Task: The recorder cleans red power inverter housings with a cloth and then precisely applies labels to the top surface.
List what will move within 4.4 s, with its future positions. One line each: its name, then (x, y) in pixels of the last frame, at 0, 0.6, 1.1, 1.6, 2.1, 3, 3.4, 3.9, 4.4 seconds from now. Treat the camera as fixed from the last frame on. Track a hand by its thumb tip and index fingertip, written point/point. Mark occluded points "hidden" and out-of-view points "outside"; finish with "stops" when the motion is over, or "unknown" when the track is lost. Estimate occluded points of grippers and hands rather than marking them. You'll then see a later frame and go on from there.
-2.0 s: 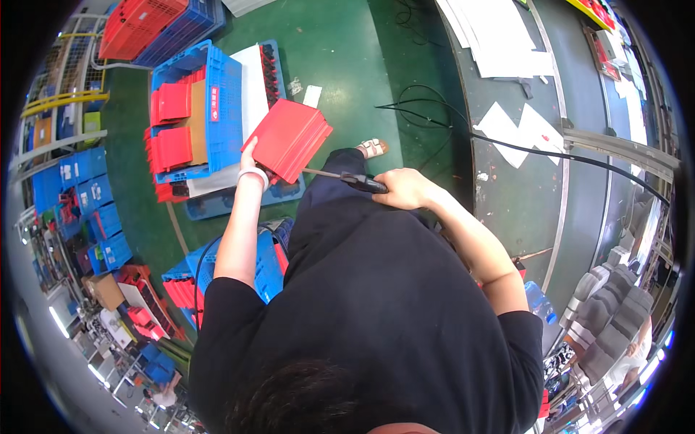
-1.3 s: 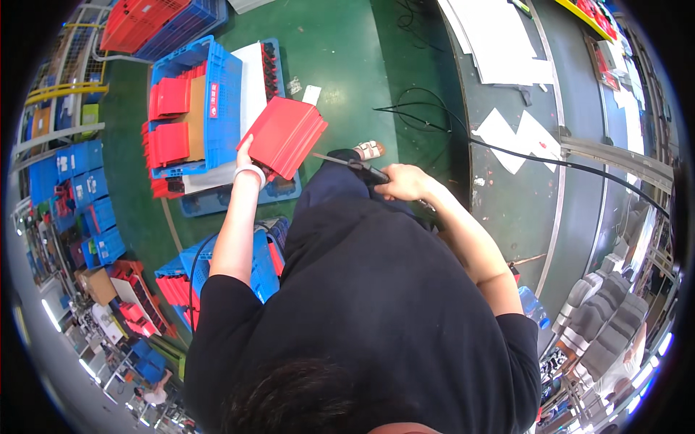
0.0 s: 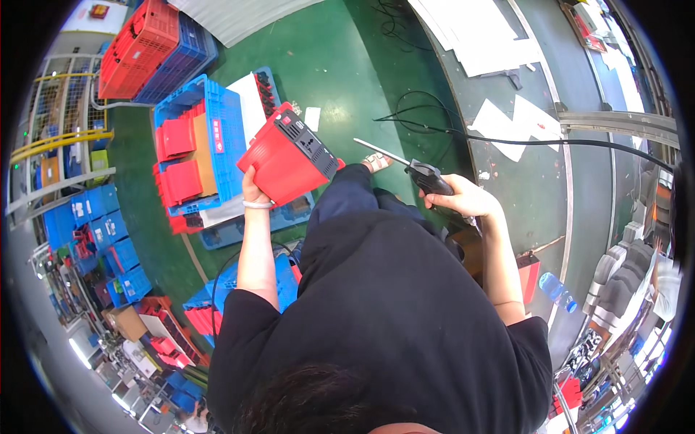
red power inverter: (289, 158) (288, 165) (288, 164) (287, 164) (284, 168) (298, 143) (302, 148) (301, 151) (291, 158)
black air blow gun: (426, 177) (415, 181) (416, 194) (387, 180) (376, 178) (376, 185) (374, 193) (375, 180) (433, 199)
left hand: (249, 168)/(264, 150) (249, 173)/(262, 155) (252, 172)/(261, 156) (264, 166)/(265, 150) (262, 171)/(262, 154) (303, 159)/(280, 150) (308, 166)/(287, 156) (305, 170)/(284, 158) (293, 173)/(273, 157)
right hand: (429, 201)/(425, 198) (419, 209)/(425, 209) (423, 214)/(423, 213) (398, 199)/(408, 195) (386, 197)/(393, 188) (385, 196)/(394, 189) (383, 204)/(392, 196) (384, 195)/(392, 195) (429, 220)/(417, 209)

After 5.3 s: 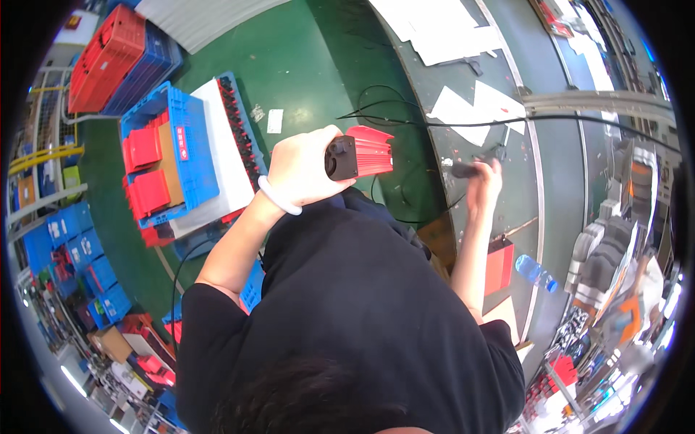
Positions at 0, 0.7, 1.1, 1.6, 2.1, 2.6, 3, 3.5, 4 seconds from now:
red power inverter: (358, 155) (400, 201) (400, 217) (421, 216) (473, 182) (488, 188) (494, 193) (495, 201) (489, 207)
dark gray cloth: (464, 170) (450, 194) (439, 205) (449, 228) (492, 268) (506, 261) (502, 256) (494, 260) (482, 265)
left hand: (351, 179)/(341, 140) (383, 215)/(383, 174) (394, 231)/(399, 190) (409, 215)/(429, 185) (474, 138)/(476, 148) (498, 143)/(493, 164) (506, 151)/(497, 168) (508, 165)/(498, 180) (500, 173)/(490, 185)
right hand: (480, 163)/(485, 157) (443, 200)/(453, 197) (427, 209)/(431, 208) (447, 233)/(454, 232) (500, 274)/(503, 271) (499, 261)/(498, 270) (492, 258)/(496, 264) (483, 261)/(489, 262) (477, 257)/(481, 265)

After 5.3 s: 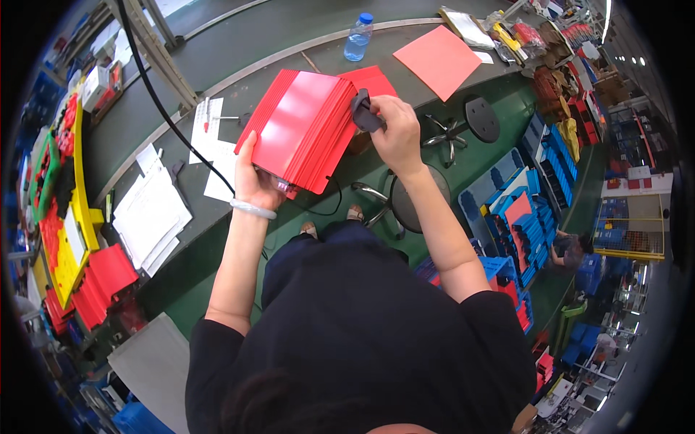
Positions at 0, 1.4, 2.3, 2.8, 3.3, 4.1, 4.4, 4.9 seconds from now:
red power inverter: (298, 129) (301, 123) (322, 160) (325, 167) (347, 185) (352, 176) (345, 173) (356, 169)
dark gray cloth: (364, 112) (355, 99) (421, 102) (361, 131) (384, 134) (394, 153) (372, 154) (414, 148)
left hand: (252, 131)/(274, 131) (253, 132)/(286, 129) (311, 178)/(293, 148) (324, 192)/(298, 158) (337, 206)/(314, 174) (344, 200)/(325, 172) (343, 194)/(326, 166) (351, 183)/(332, 155)
right hand: (376, 116)/(376, 104) (364, 109)/(359, 96) (413, 107)/(424, 97) (360, 144)/(365, 141) (402, 139)/(406, 123) (393, 164)/(399, 160) (368, 170)/(375, 161) (425, 141)/(418, 129)

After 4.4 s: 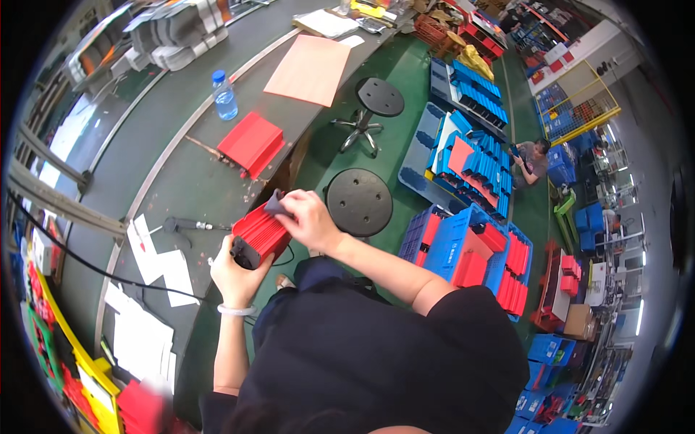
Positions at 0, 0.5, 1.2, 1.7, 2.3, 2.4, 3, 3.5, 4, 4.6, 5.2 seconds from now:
red power inverter: (261, 235) (273, 222) (279, 192) (268, 209) (250, 207) (248, 196) (279, 187) (275, 186) (273, 176) (278, 189) (277, 196)
dark gray cloth: (276, 204) (309, 176) (347, 169) (333, 178) (302, 173) (290, 174) hidden hidden hidden (319, 133) (292, 174)
left hand: (269, 254)/(241, 239) (275, 237)/(247, 222) (242, 197)/(252, 194) (225, 217)/(237, 208) (209, 213)/(223, 205) (212, 208)/(225, 202) (207, 175)/(247, 178) (222, 183)/(235, 181) (245, 186)/(236, 150) (271, 202)/(246, 191) (278, 202)/(253, 193)
right hand: (280, 220)/(281, 209) (315, 163)/(304, 156) (342, 161)/(339, 160) (326, 166)/(325, 172) (292, 157)/(283, 165) (283, 167)/(278, 163) (302, 169)/(292, 183) (292, 172)/(279, 189) (278, 189)/(268, 199) (317, 132)/(315, 129) (308, 171)/(296, 167)

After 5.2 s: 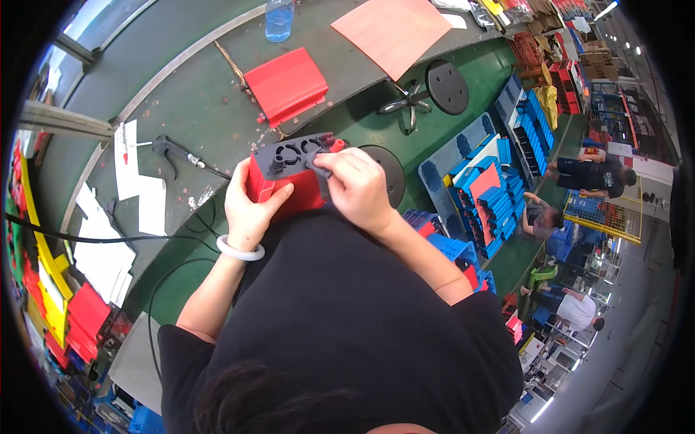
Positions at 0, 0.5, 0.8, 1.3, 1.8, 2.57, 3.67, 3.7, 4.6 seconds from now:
red power inverter: (291, 176) (296, 170) (303, 170) (301, 172) (288, 166) (235, 144) (223, 133) (223, 134) (211, 127)
dark gray cloth: (319, 165) (331, 198) (366, 154) (345, 164) (384, 163) (294, 179) hidden hidden (161, 198)
left hand: (288, 185)/(265, 158) (285, 185)/(262, 158) (293, 187)/(269, 158) (295, 189)/(271, 161) (267, 197)/(252, 151) (176, 169)/(181, 165) (182, 188)/(166, 179) (182, 188)/(166, 179) (167, 194)/(160, 195)
right hand: (339, 169)/(328, 161) (345, 204)/(338, 207) (369, 160)/(363, 152) (343, 173)/(338, 160) (373, 147)/(362, 143) (273, 138)/(263, 153) (246, 131)/(255, 129) (246, 132)/(255, 131) (253, 169)/(253, 172)

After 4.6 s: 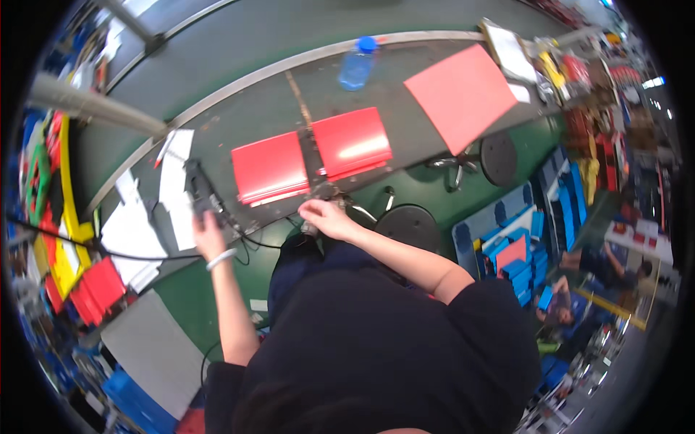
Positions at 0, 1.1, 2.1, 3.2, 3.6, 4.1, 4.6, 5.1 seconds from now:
dark gray cloth: (203, 206) (193, 189) hidden hidden hidden hidden hidden hidden
bundle of white label sheets: (519, 93) (519, 93) (519, 93) (523, 100) (536, 109) (521, 115) (487, 168) (434, 150)
left hand: (212, 209)/(204, 207) (285, 223)/(280, 218) (403, 143)/(399, 146) (485, 128)/(489, 102) (479, 107)/(477, 93) (508, 130)/(501, 127) (457, 160)/(466, 136) (444, 133)/(451, 120)
right hand: (302, 213)/(301, 213) (383, 243)/(384, 240) (509, 114)/(507, 117) (506, 109)/(504, 103) (536, 134)/(533, 125) (512, 148)/(508, 138) (469, 186)/(466, 185) (418, 149)/(416, 148)

